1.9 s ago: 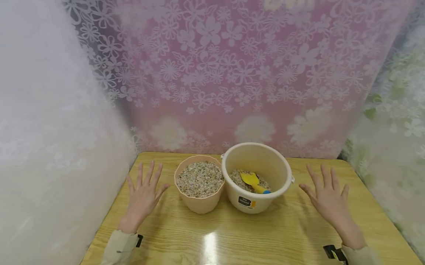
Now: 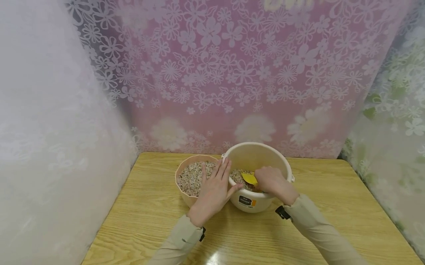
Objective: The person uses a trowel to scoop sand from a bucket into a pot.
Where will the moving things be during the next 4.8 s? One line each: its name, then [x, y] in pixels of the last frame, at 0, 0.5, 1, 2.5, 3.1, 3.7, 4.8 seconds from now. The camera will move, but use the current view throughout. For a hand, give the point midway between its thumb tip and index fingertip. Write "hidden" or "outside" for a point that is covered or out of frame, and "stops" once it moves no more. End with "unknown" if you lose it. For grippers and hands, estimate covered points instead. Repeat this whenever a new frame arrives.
yellow toy trowel with blue handle tip: [253, 180] [254, 175] [260, 166] [258, 166] [258, 171] [253, 176] [250, 180]
right hand: [263, 186] [269, 172] [275, 163] [271, 157] [269, 160] [265, 168] [261, 173]

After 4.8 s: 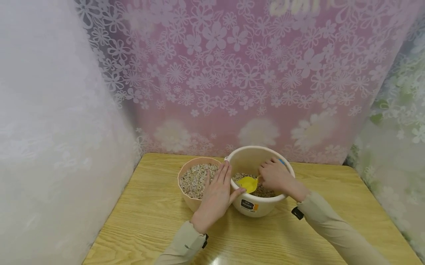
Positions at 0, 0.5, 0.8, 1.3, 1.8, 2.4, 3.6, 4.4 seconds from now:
yellow toy trowel with blue handle tip: [253, 183] [255, 172] [261, 168] [265, 169] [266, 171] [264, 169] [220, 162] [221, 170]
left hand: [241, 176] [242, 176] [242, 176] [242, 176] [225, 171] [193, 176] stops
right hand: [264, 177] [269, 169] [277, 167] [281, 169] [282, 171] [281, 170] [234, 159] [236, 162]

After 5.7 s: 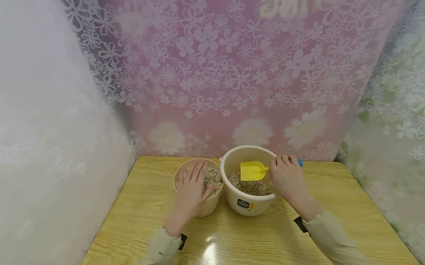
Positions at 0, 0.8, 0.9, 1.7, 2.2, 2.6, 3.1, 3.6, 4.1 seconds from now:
yellow toy trowel with blue handle tip: [260, 170] [256, 174] [256, 173] [247, 176] [247, 184] [248, 184] [250, 175] [258, 172] [258, 172]
left hand: [216, 174] [236, 175] stops
right hand: [277, 168] [269, 169] [269, 168] [258, 166] [257, 176] [259, 178] [263, 172] [273, 170] [274, 170]

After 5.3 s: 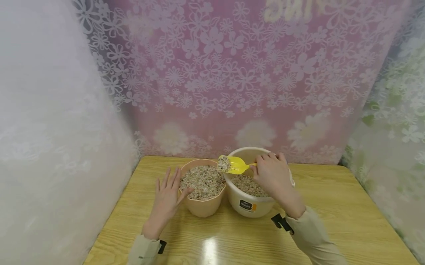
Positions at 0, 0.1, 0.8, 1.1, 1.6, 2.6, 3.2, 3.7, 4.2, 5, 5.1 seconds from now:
yellow toy trowel with blue handle tip: [242, 166] [237, 167] [217, 178] [222, 172] [225, 163] [258, 161] [265, 179] [261, 178] [254, 174] [250, 177] [249, 177]
left hand: [191, 178] [191, 178] [191, 179] [191, 179] [191, 179] [192, 177] [236, 176] [240, 177] stops
right hand: [257, 165] [252, 166] [232, 173] [238, 165] [242, 158] [275, 161] [279, 175] [276, 168] [267, 167] [258, 169] [257, 170]

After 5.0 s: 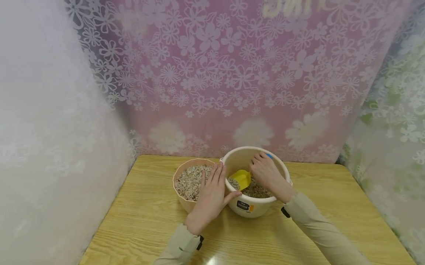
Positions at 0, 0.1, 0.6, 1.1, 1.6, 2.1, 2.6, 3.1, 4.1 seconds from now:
yellow toy trowel with blue handle tip: [247, 177] [246, 177] [250, 186] [251, 175] [256, 169] [253, 170] [230, 168] [213, 170] [239, 154]
left hand: [237, 178] [237, 178] [237, 178] [237, 178] [236, 177] [225, 175] [190, 179] stops
right hand: [256, 169] [255, 170] [258, 180] [263, 172] [270, 169] [267, 171] [244, 167] [230, 168] [255, 148]

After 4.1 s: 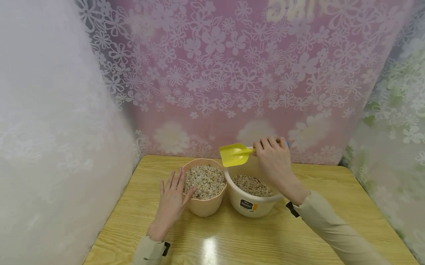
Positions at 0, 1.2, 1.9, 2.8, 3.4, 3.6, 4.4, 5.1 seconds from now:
yellow toy trowel with blue handle tip: [243, 153] [265, 177] [257, 173] [251, 181] [252, 184] [253, 181] [263, 170] [266, 169]
left hand: [195, 179] [243, 174] stops
right hand: [259, 147] [277, 173] [270, 167] [258, 172] [261, 179] [263, 177] [276, 170] [279, 169]

